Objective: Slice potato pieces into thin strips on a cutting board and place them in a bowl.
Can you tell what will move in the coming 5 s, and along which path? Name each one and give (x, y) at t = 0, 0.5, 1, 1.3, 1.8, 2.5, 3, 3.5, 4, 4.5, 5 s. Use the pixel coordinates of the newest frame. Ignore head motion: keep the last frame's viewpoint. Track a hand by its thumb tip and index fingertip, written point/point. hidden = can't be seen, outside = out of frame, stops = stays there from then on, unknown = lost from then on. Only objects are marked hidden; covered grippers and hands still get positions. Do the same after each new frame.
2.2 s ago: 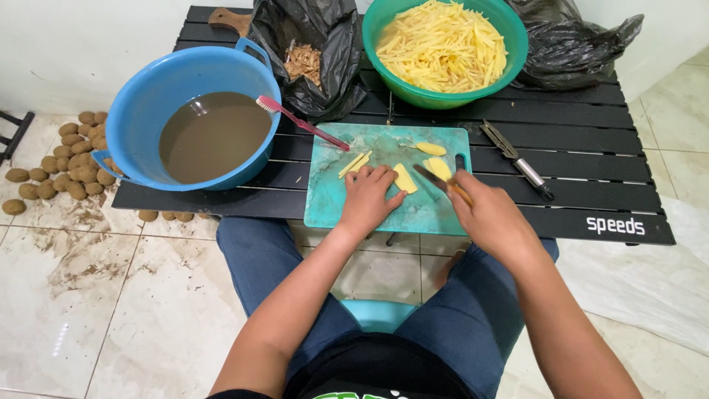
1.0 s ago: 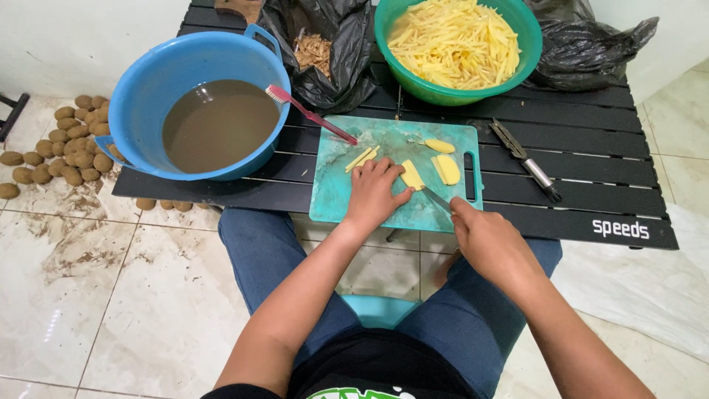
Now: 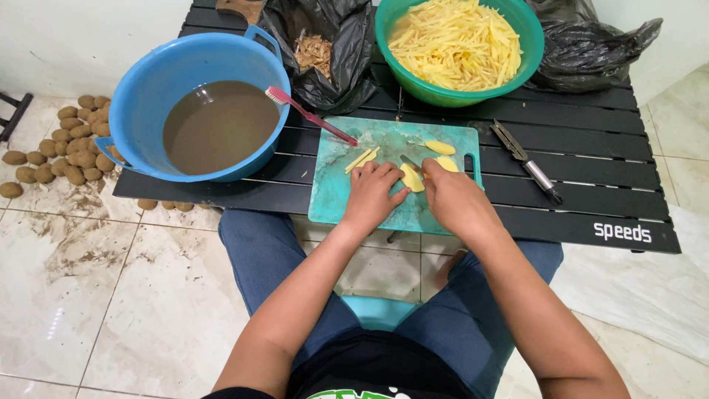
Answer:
knife with orange handle: (421, 172) (420, 173) (437, 199) (450, 216) (425, 178) (427, 187) (449, 218) (425, 182) (425, 188) (438, 212) (472, 198)
right hand: (429, 184)/(420, 173) (427, 186)/(418, 176) (450, 213)/(438, 196) (463, 232)/(451, 217) (430, 190)/(427, 178) (438, 202)/(427, 194) (464, 235)/(455, 229) (431, 194)/(428, 186) (435, 203)/(425, 191) (451, 230)/(437, 214) (485, 204)/(479, 195)

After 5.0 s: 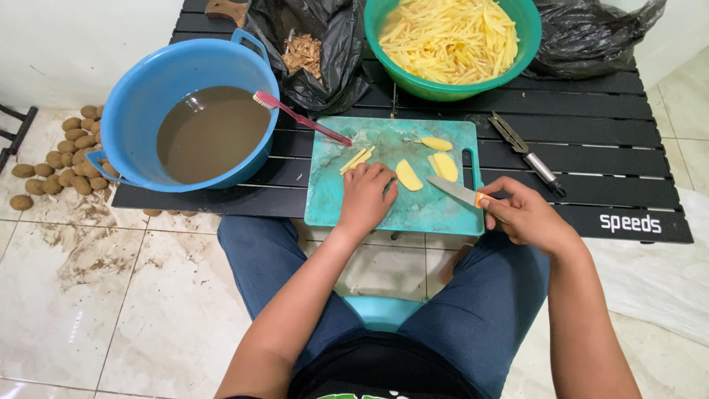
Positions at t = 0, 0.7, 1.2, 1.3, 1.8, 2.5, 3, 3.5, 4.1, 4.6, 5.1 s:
knife with orange handle: (470, 196) (440, 202) (438, 199) (441, 196) (442, 186) (442, 184) stops
half-round potato slice: (409, 175) (403, 185) (377, 151) (358, 139) (350, 142) hidden hidden hidden hidden hidden hidden
bunch of thin potato strips: (357, 160) (357, 160) (357, 160) (357, 160) (357, 160) (364, 160) (369, 167) (370, 166) (372, 171) (356, 151) (389, 136)
left hand: (396, 185)/(393, 182) (397, 180)/(394, 167) (389, 149)/(392, 154) (366, 136)/(374, 140) (359, 145)/(353, 152) (371, 178)/(360, 144) (369, 185)/(361, 167) (370, 181)/(363, 168) (366, 186)/(364, 176) (366, 162)/(359, 153) (399, 123)/(404, 121)
right hand: (483, 202)/(477, 193) (451, 203)/(444, 195) (452, 203)/(444, 193) (456, 200)/(448, 190) (451, 191)/(447, 182) (453, 190)/(450, 182) (455, 190)/(451, 181) stops

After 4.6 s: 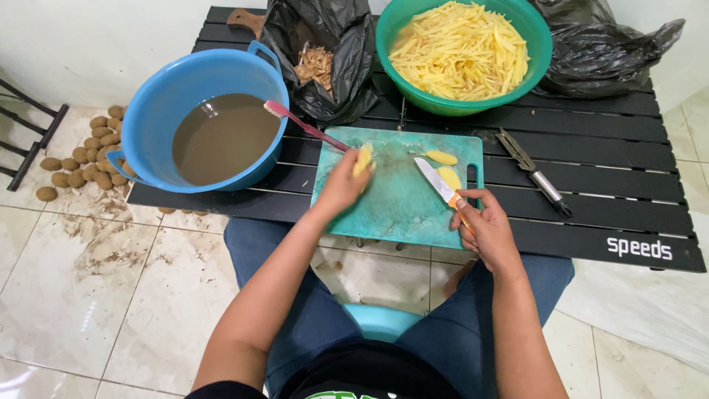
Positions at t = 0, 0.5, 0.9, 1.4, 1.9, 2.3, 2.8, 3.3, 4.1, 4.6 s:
knife with orange handle: (449, 194) (451, 195) (448, 195) (450, 199) (447, 203) (449, 204) (449, 201) (490, 193) (507, 205) (465, 204)
bunch of thin potato strips: (363, 160) (395, 146) (427, 47) (416, 10) hidden hidden hidden hidden hidden hidden
narrow potato piece: (442, 157) (442, 157) (442, 157) (442, 157) (442, 157) (442, 157) (442, 157) (448, 161) (452, 157) (394, 152)
left hand: (372, 171)/(366, 162) (406, 135)/(411, 133) (432, 37)/(439, 32) outside/(416, 2) (424, 55)/(414, 42) (438, 24)/(429, 16) (411, 41)/(419, 59) (446, 156)/(449, 151) (447, 169)/(453, 162) (403, 139)/(404, 129)
right hand: (460, 201)/(457, 193) (462, 202)/(460, 193) (462, 204)/(458, 195) (461, 207)/(453, 199) (460, 209)/(450, 203) (461, 211)/(452, 204) (462, 209)/(453, 201) (509, 202)/(495, 192) (515, 217)/(513, 206) (466, 220)/(471, 205)

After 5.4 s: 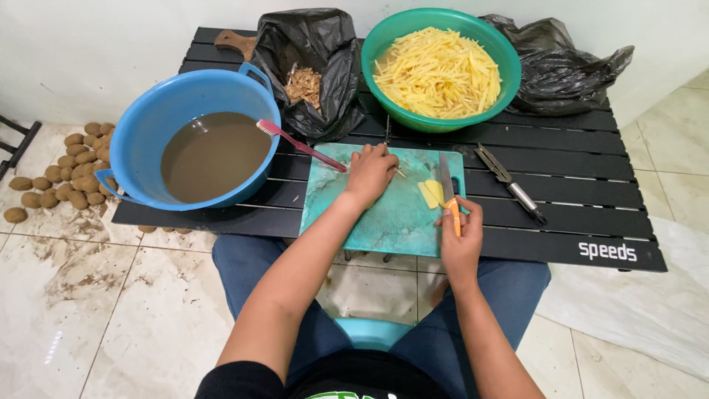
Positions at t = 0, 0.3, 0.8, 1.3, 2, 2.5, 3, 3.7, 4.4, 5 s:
knife with orange handle: (450, 198) (451, 201) (450, 201) (450, 201) (450, 200) (450, 201) (444, 202) (396, 196) (398, 200) (411, 204)
left hand: (395, 171)/(394, 169) (397, 172)/(392, 170) (406, 176)/(403, 173) (395, 173)/(392, 170) (405, 167)/(400, 164) (377, 41)/(388, 46) (406, 120)/(405, 114) (378, 209)/(371, 185) stops
right hand: (449, 212)/(455, 199) (448, 215)/(454, 202) (448, 216)/(456, 202) (447, 216)/(454, 203) (447, 215)/(454, 202) (450, 214)/(453, 202) (444, 215)/(449, 201) (398, 205)/(395, 193) (400, 208)/(395, 196) (417, 212)/(411, 199)

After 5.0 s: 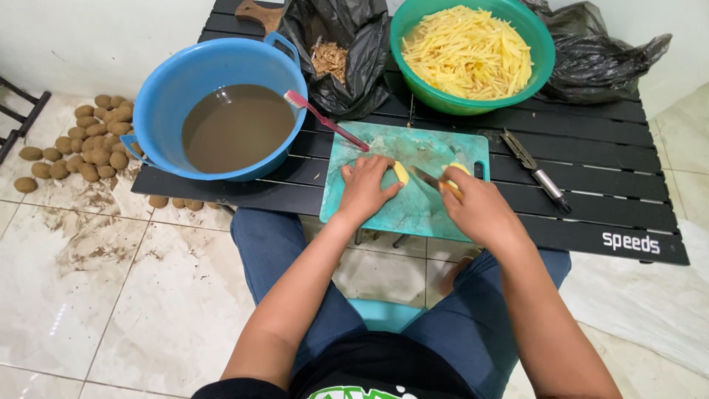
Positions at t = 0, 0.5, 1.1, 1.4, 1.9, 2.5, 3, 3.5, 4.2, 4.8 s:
knife with orange handle: (439, 184) (418, 169) (441, 198) (418, 167) (419, 180) (443, 209) (431, 192) (411, 175) (410, 175) (414, 181)
right hand: (446, 192)/(439, 179) (422, 175)/(417, 164) (450, 206)/(441, 194) (423, 173)/(417, 164) (424, 190)/(415, 179) (452, 220)/(445, 207) (440, 205)/(433, 193) (416, 186)/(413, 180) (416, 186)/(409, 178) (423, 195)/(416, 188)

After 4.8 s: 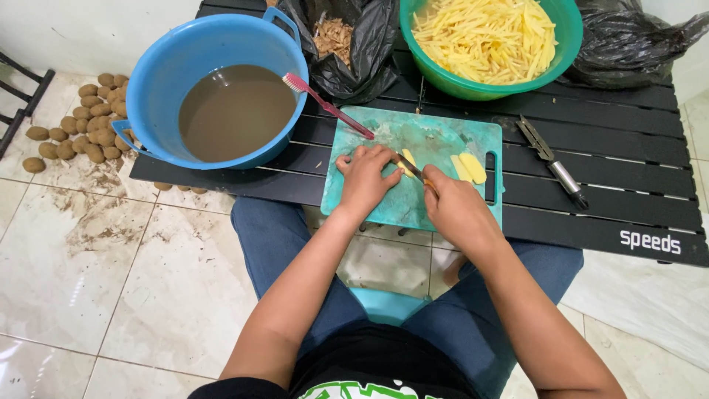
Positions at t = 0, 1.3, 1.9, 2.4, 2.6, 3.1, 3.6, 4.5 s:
knife with orange handle: (420, 175) (467, 187) (452, 183) (460, 184) (465, 179) (457, 189) (458, 188) (536, 189)
narrow potato piece: (407, 163) (408, 164) (416, 160) (415, 158) (423, 130) outside hidden hidden
left hand: (401, 173)/(396, 167) (399, 171)/(398, 160) (400, 156)/(406, 146) (429, 150)/(416, 163) (437, 124)/(433, 140) outside (420, 30)/(428, 22) (469, 192)/(477, 172)
right hand: (429, 190)/(423, 182) (478, 191)/(473, 184) (463, 185)/(457, 179) (472, 187)/(464, 178) (478, 185)/(471, 175) (470, 193)/(458, 189) (473, 193)/(458, 188) (545, 197)/(546, 187)

